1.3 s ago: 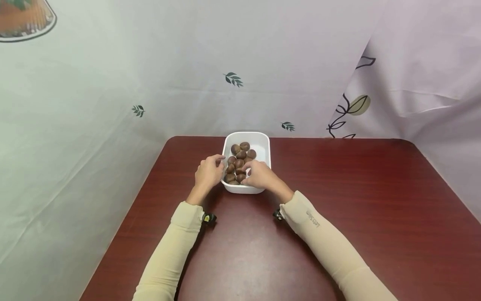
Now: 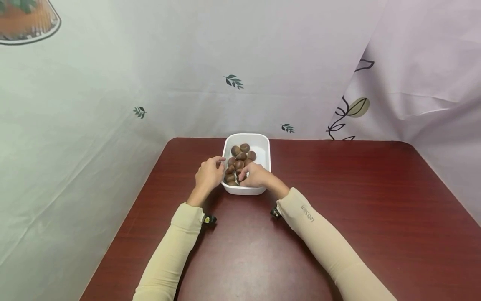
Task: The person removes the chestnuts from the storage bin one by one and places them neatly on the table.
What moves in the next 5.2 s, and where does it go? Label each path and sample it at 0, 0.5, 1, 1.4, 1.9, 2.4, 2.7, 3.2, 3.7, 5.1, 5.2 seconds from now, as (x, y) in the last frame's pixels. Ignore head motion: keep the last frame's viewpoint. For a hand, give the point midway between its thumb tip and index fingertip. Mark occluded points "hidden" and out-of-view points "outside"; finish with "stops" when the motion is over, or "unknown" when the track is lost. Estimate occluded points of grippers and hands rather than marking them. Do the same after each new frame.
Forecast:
brown chestnut: hidden (243, 182) (254, 170) (268, 161) (281, 158) (285, 166) stops
right hand: (238, 185) (238, 183) (249, 167) (265, 158) (277, 157) (280, 163) (281, 165) (281, 167) (283, 167) (242, 172) (240, 174)

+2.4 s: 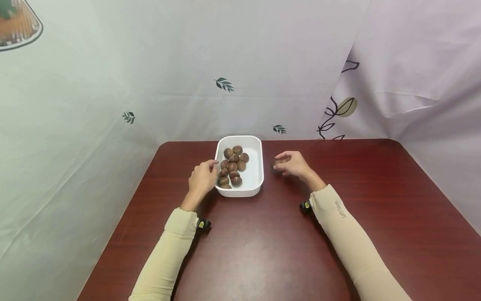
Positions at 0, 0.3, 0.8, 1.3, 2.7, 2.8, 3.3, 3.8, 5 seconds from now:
brown chestnut: (236, 181) (236, 181) (236, 181) (236, 181) (236, 181) (236, 181) (236, 181) (235, 180) (245, 165)
right hand: (272, 164) (273, 166) (274, 167) (275, 167) (234, 174) (233, 176) (231, 182) (230, 184) (238, 170)

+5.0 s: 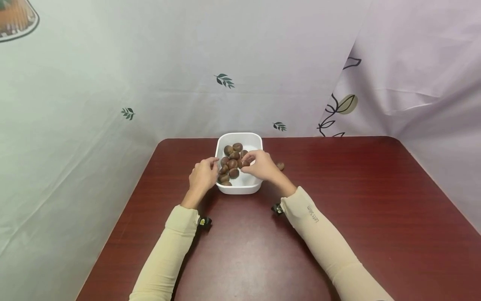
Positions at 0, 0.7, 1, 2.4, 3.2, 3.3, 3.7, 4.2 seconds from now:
brown chestnut: (247, 162) (275, 155) (284, 157) (290, 166) stops
right hand: (239, 167) (268, 159) (278, 160) (288, 164) (270, 152) (261, 152) (238, 160) (229, 173)

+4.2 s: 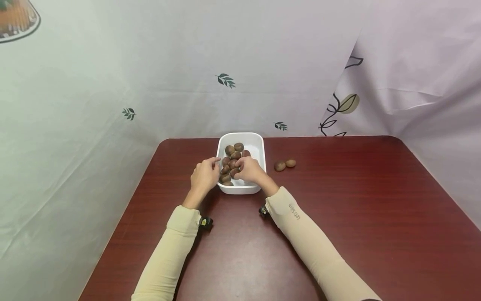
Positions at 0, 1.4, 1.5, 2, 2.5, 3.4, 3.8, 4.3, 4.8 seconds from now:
brown chestnut: (234, 173) (250, 159) (257, 158) (282, 154) (299, 158) (304, 162) (302, 164) stops
right hand: (231, 173) (246, 159) (253, 158) (281, 155) (297, 159) (303, 162) (301, 165) (301, 166) (296, 158)

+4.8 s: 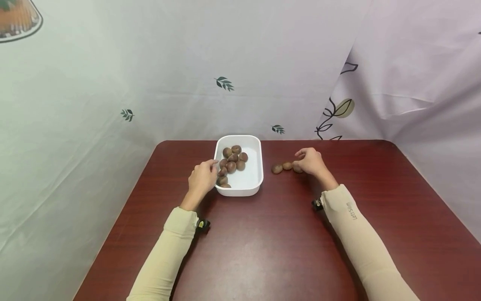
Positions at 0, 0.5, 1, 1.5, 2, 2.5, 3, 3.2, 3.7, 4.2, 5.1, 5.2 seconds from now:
brown chestnut: (225, 186) (225, 186) (225, 186) (225, 186) (225, 186) (225, 186) (226, 184) (226, 185) (226, 182) (235, 175) (275, 162) (278, 162)
right hand: (293, 161) (267, 158) (244, 162) (228, 176) (223, 183) (221, 186) (221, 188) (221, 188) (222, 184) (232, 174) (274, 162) (278, 161)

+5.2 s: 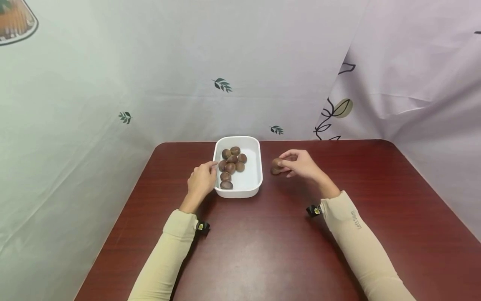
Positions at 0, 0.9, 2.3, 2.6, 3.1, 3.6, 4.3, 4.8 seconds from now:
brown chestnut: (277, 163) (308, 169) stops
right hand: (277, 162) (309, 166) (312, 164) (306, 161) (265, 159) (228, 171) (222, 184) (217, 186)

